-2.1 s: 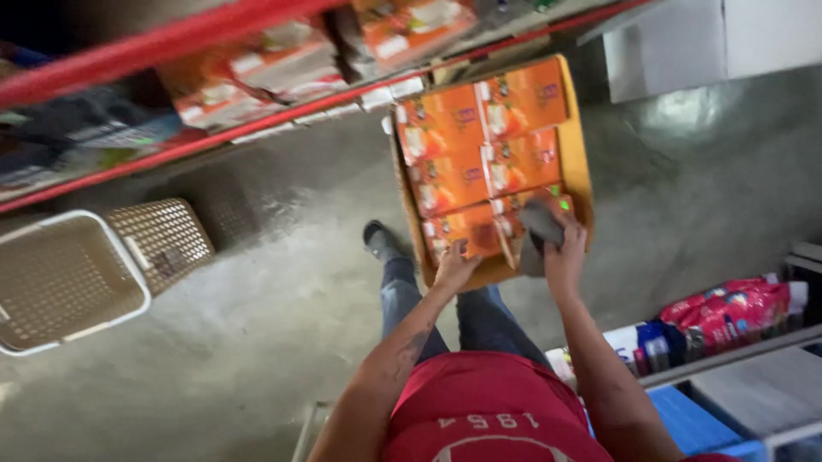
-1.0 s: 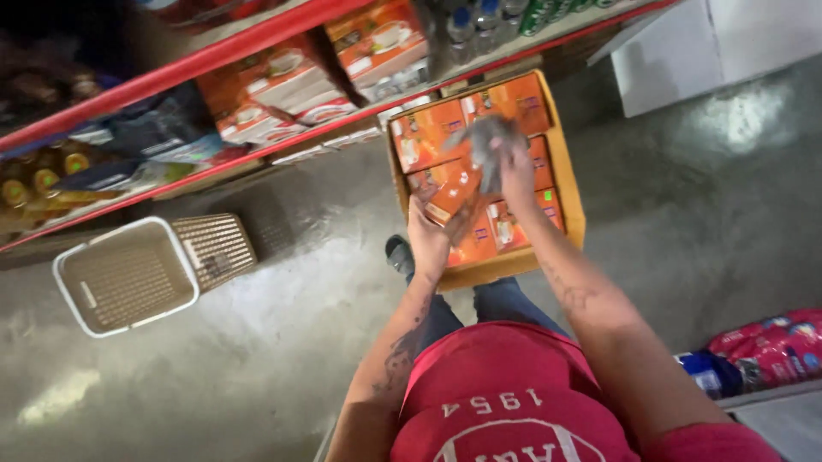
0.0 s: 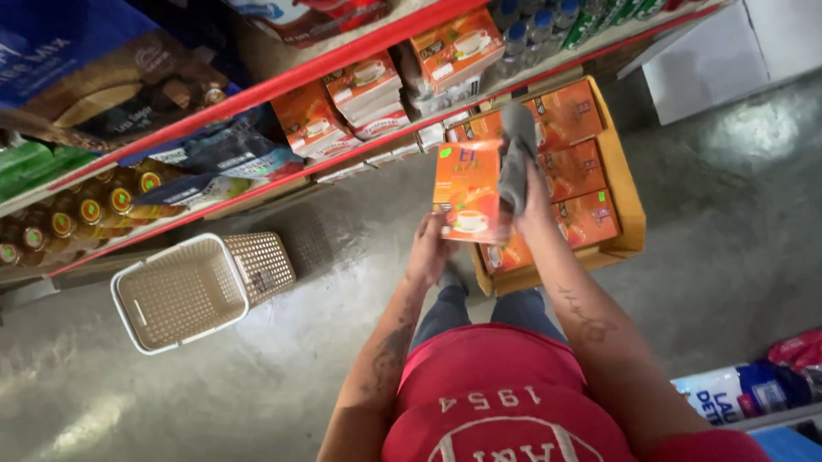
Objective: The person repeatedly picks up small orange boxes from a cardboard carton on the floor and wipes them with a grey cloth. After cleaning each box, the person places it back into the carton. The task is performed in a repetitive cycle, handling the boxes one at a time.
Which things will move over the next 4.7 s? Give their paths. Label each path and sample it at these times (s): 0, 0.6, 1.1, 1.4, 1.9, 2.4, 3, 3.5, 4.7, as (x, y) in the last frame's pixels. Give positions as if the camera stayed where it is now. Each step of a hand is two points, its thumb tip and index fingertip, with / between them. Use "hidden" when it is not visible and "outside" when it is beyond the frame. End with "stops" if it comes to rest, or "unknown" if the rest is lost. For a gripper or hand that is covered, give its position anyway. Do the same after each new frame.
grey cloth: (516, 157) (455, 211) (490, 187) (500, 160) (444, 181) (435, 189) (469, 163) (434, 158) (384, 188)
small orange box: (467, 191) (444, 202) (458, 199) (460, 200) (413, 186) (405, 187) (413, 202) (385, 202) (324, 172)
left hand: (439, 207)/(447, 216) (423, 213)/(459, 206) (431, 199)/(454, 190) (444, 179)/(473, 175) (397, 175)/(429, 166) (396, 178)/(426, 169) (415, 209)/(398, 194) (414, 220)/(388, 193) (344, 196)/(327, 192)
right hand: (514, 150)/(506, 149) (459, 207)/(469, 161) (524, 170)/(500, 158) (456, 201)/(454, 159) (432, 208)/(425, 184) (430, 213)/(421, 188) (460, 161)/(477, 151) (423, 169)/(426, 161) (364, 189)/(371, 182)

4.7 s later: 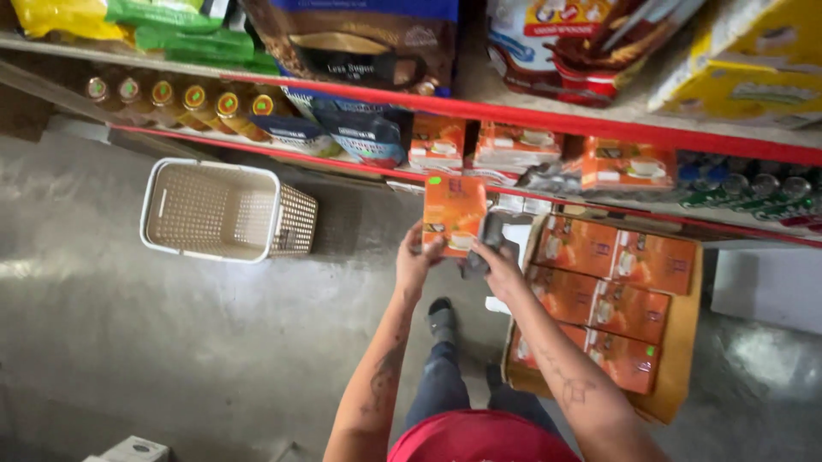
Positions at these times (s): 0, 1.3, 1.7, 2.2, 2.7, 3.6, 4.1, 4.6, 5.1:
grey cloth: (483, 250) (604, 274) (599, 275) (638, 295) (652, 264) (658, 296) (609, 307) (624, 271) (633, 291)
small orange box: (453, 216) (440, 144) stops
small orange box: (578, 246) (578, 246) (578, 252) (610, 280) (662, 303) (609, 293) (557, 254) (549, 295) (570, 280)
left hand: (443, 237)/(426, 222) (541, 285)/(542, 278) (561, 271)/(528, 265) (597, 310)/(573, 274) (672, 311)/(622, 273) (567, 301)/(505, 264) (553, 252)/(552, 243) (537, 272)/(555, 283) (571, 246)/(591, 258)
right hand: (466, 242)/(473, 237) (579, 280)/(600, 274) (588, 283)/(605, 278) (635, 304)/(637, 277) (615, 301)/(615, 297) (650, 276)/(678, 259) (588, 321)/(608, 281) (636, 248)/(623, 235) (644, 265)/(672, 222)

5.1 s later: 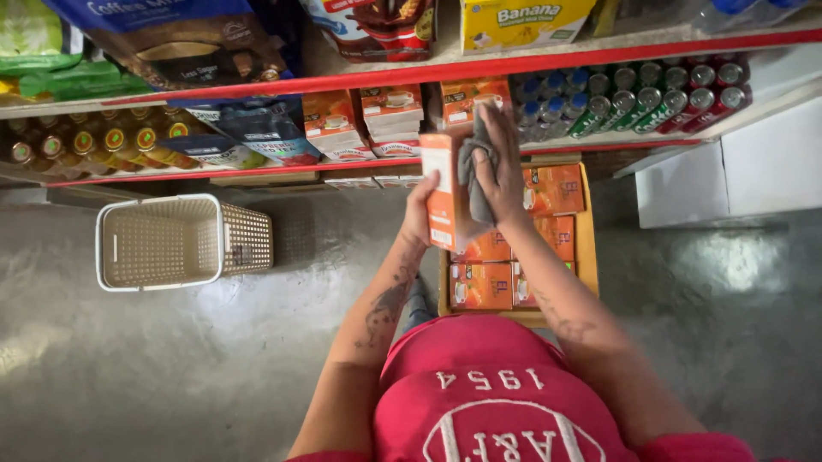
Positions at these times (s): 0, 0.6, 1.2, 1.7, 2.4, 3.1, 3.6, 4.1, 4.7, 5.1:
grey cloth: (477, 173) (508, 196) (487, 193) (481, 184) (364, 154) (443, 212) (574, 217) (567, 221) (525, 189) (486, 207)
small orange box: (448, 190) (461, 165) (443, 213) (440, 205) (320, 115) (328, 104) stops
small orange box: (554, 189) (554, 189) (554, 189) (554, 189) (554, 189) (554, 189) (554, 189) (530, 219) (485, 191) (456, 186)
left hand: (441, 162)/(468, 172) (420, 159)/(427, 157) (447, 197)/(458, 188) (438, 207)/(432, 191) (322, 148)/(302, 138) (324, 134)/(284, 123) (508, 227)/(501, 206) (523, 229)/(508, 211) (494, 199)/(475, 197) (424, 192)/(444, 184)
right hand: (477, 150)/(482, 108) (497, 180)/(508, 167) (466, 167)/(482, 158) (470, 166)/(487, 158) (347, 137)/(358, 140) (436, 199)/(449, 200) (567, 212)/(588, 204) (563, 210)/(576, 204) (516, 195)/(529, 182) (479, 193)/(524, 181)

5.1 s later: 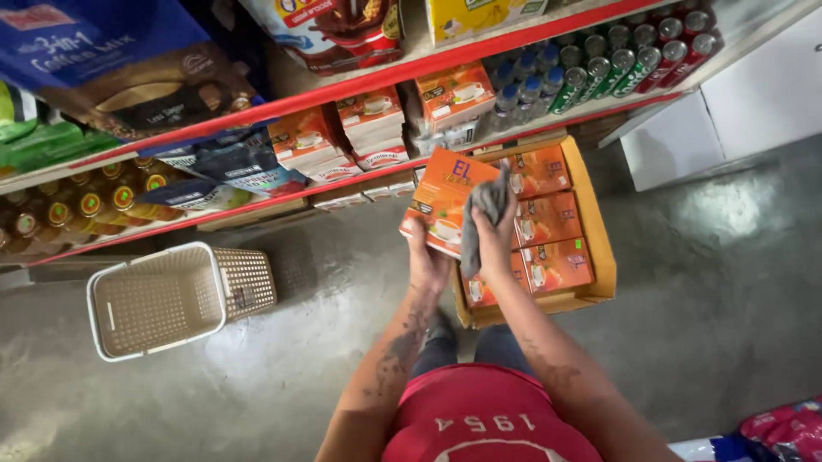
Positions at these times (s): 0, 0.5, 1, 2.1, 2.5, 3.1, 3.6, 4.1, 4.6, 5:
grey cloth: (484, 216) (462, 241) (435, 245) (451, 192) (448, 181) (426, 216) (326, 157) (357, 188) (498, 227) (523, 202)
small orange box: (450, 200) (448, 228) (418, 222) (424, 229) (414, 215) (369, 199) (287, 148) (298, 137) stops
left hand: (420, 214)/(437, 201) (419, 198)/(426, 182) (392, 205)/(424, 192) (464, 229)/(438, 200) (418, 193)/(402, 189) (360, 209)/(332, 200) (290, 155)/(266, 146) (303, 142)/(257, 134) (335, 196)/(331, 188) (475, 224)/(454, 225)
right hand: (475, 204)/(517, 183) (453, 248)/(468, 210) (424, 262)/(426, 207) (427, 206)/(444, 189) (421, 202)/(441, 168) (408, 220)/(420, 199) (309, 158)/(328, 136) (346, 187)/(359, 166) (485, 227)/(498, 214) (515, 212)/(528, 195)

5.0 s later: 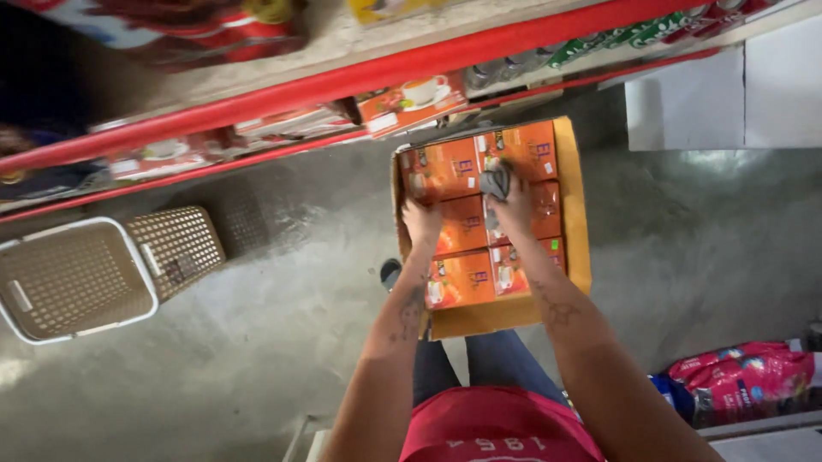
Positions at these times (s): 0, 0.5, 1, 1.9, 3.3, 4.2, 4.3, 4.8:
grey cloth: (496, 184) (491, 180) (470, 201) (365, 258) (357, 282) (398, 272) (420, 260) (441, 231)
small orange box: (441, 171) (436, 167) (455, 218) (333, 237) (336, 270) (345, 243) (364, 233) (386, 230)
left hand: (438, 202)/(414, 200) (441, 182)/(406, 185) (462, 246)/(434, 222) (336, 272)/(325, 251) (323, 282)/(338, 244) (301, 260)/(366, 233) (305, 277)/(347, 246) (398, 259)/(351, 231)
right hand: (485, 196)/(503, 174) (478, 200)/(496, 163) (470, 213)/(467, 199) (366, 273)/(377, 245) (336, 284)/(366, 235) (378, 288)/(374, 258) (392, 266)/(418, 231) (436, 260)/(441, 229)

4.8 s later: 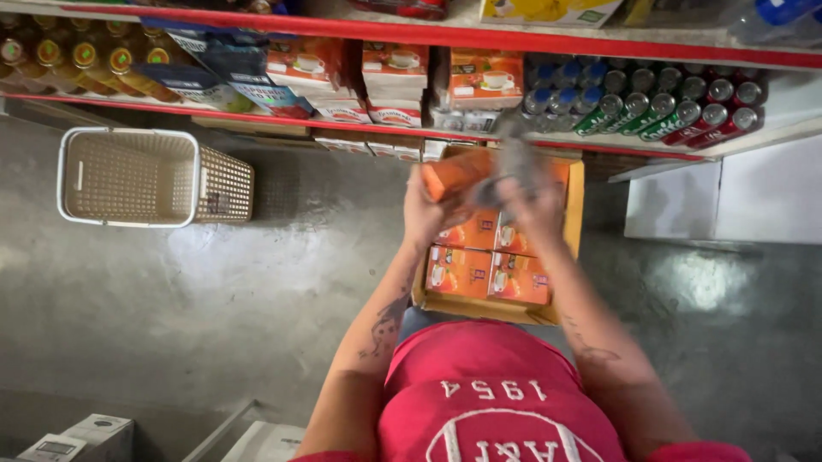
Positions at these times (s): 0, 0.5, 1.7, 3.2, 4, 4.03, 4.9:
grey cloth: (512, 167) (463, 208) (491, 205) (454, 162) (431, 164) (422, 177) (410, 194)
small orange box: (459, 177) (434, 217) (458, 165) (422, 168) (400, 121) (398, 116) (406, 113)
left hand: (462, 198)/(436, 165) (472, 214)/(464, 197) (444, 160)/(392, 144) (433, 197)/(418, 145) (417, 135)/(394, 115) (409, 128)/(384, 111) (388, 118)/(410, 112)
right hand: (503, 186)/(511, 169) (464, 191)/(466, 175) (476, 215)/(503, 168) (441, 168)/(454, 139) (434, 145)/(425, 114) (425, 169)/(420, 128) (405, 187)/(427, 121)

